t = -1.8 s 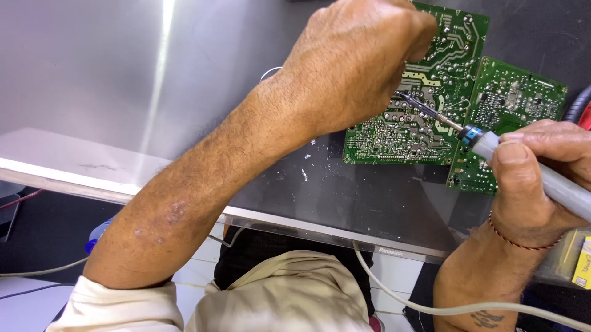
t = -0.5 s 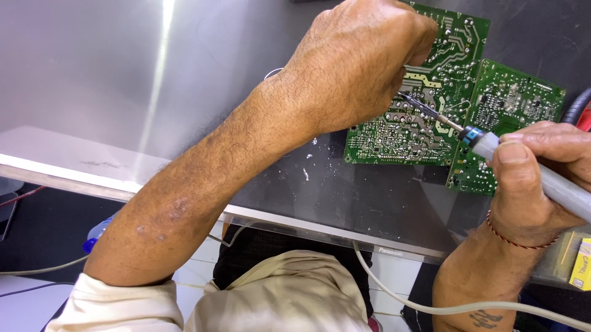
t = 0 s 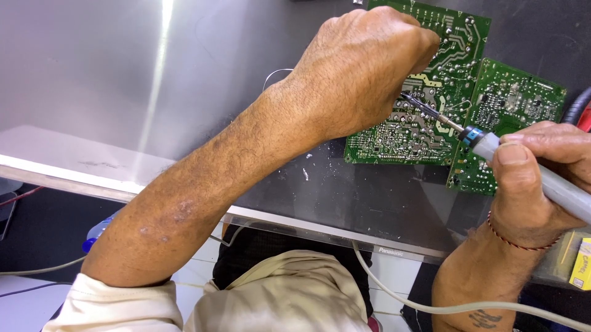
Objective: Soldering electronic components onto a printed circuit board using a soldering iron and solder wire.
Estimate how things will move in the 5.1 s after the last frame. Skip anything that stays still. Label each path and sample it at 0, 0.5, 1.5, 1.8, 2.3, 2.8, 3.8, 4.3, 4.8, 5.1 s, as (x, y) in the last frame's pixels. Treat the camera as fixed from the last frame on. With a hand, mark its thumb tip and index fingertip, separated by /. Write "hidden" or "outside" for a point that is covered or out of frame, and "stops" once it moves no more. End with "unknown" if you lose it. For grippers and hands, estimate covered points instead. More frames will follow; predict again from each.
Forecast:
left hand: (369, 75)/(405, 67) (364, 77)/(403, 72) (407, 37)/(368, 26) (372, 43)/(372, 13) (335, 37)/(349, 41) (365, 61)/(340, 64) (361, 60)/(335, 61) (362, 60)/(339, 64) stops
right hand: (510, 142)/(524, 149) (507, 143)/(524, 148) (509, 144)/(527, 149) (507, 140)/(528, 144) (510, 140)/(526, 148) (506, 141)/(526, 149) (504, 145)/(519, 148) (517, 151)/(525, 156) (512, 142)/(524, 151) (513, 147)/(525, 152)

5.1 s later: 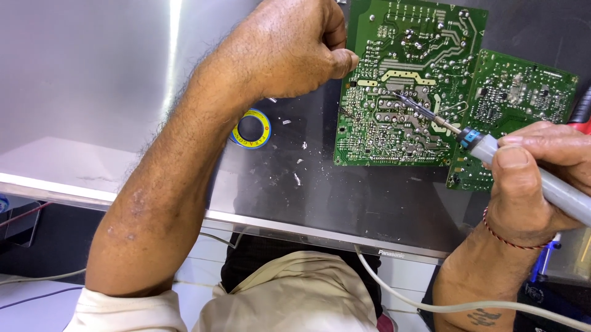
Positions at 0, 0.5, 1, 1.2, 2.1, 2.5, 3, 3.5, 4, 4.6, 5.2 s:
grey soldering iron with blue collar: (491, 152) (496, 142) (500, 141) (498, 142) stops
thin silver solder wire: hidden hidden (358, 16) (364, 26) (391, 67) (392, 77) (389, 81) stops
left hand: (344, 63)/(321, 70) (345, 63)/(319, 71) (315, 17)/(335, 51) (367, 53)/(372, 60) (359, 68)/(394, 68) (362, 69)/(384, 76) (343, 77)/(380, 80) (345, 78)/(381, 82) (345, 76)/(382, 81) (350, 72)/(384, 81) (347, 72)/(381, 81)
right hand: (511, 145)/(527, 149) (514, 131)/(535, 134) (521, 135)/(540, 132) (518, 135)/(538, 133) (519, 139)/(532, 139) (525, 141)/(539, 139) (519, 140)/(532, 142) (519, 139)/(530, 139) (520, 140)/(531, 140) stops

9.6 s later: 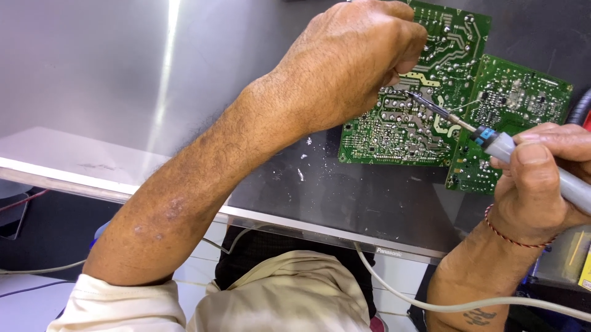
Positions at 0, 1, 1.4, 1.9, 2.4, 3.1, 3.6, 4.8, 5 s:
thin silver solder wire: (399, 78) (412, 72) (414, 76) (409, 77) (408, 77) (410, 78) (410, 80) stops
left hand: (364, 65)/(390, 76) (389, 60)/(410, 69) (382, 69)/(409, 74) (368, 68)/(405, 74) (378, 65)/(406, 75) (384, 65)/(406, 76) (383, 67)/(408, 77) (373, 72)/(408, 83) (363, 71)/(405, 84)

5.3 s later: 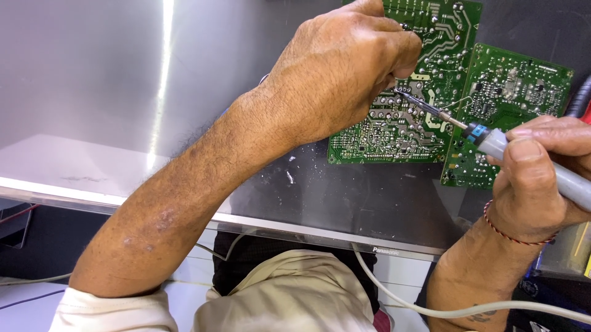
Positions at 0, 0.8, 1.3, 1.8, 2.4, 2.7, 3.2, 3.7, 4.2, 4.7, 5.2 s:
thin silver solder wire: (397, 78) (397, 77) (397, 74) (411, 41) (408, 39) (398, 56) (397, 67) (398, 68) (396, 57) (401, 52) (401, 61)
left hand: (357, 69)/(392, 79) (355, 66)/(391, 76) (375, 60)/(395, 70) (380, 39)/(409, 42) (385, 35)/(391, 42) (339, 60)/(388, 55) (354, 65)/(387, 69) (348, 70)/(383, 68) (354, 55)/(383, 59) (359, 54)/(395, 53) (368, 53)/(386, 64)

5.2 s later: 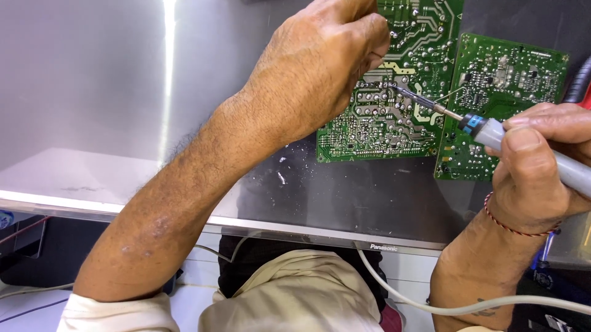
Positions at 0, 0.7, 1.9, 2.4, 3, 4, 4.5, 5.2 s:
thin silver solder wire: (381, 57) (384, 67) (384, 70) stops
left hand: (348, 51)/(366, 61) (366, 54)/(365, 65) (358, 57)/(362, 68) (365, 56)/(365, 67) stops
right hand: (520, 132)/(530, 133) (513, 128)/(526, 129) (513, 128)/(526, 130) (513, 128)/(529, 130) (508, 126)/(525, 129) (513, 129)/(530, 130) stops

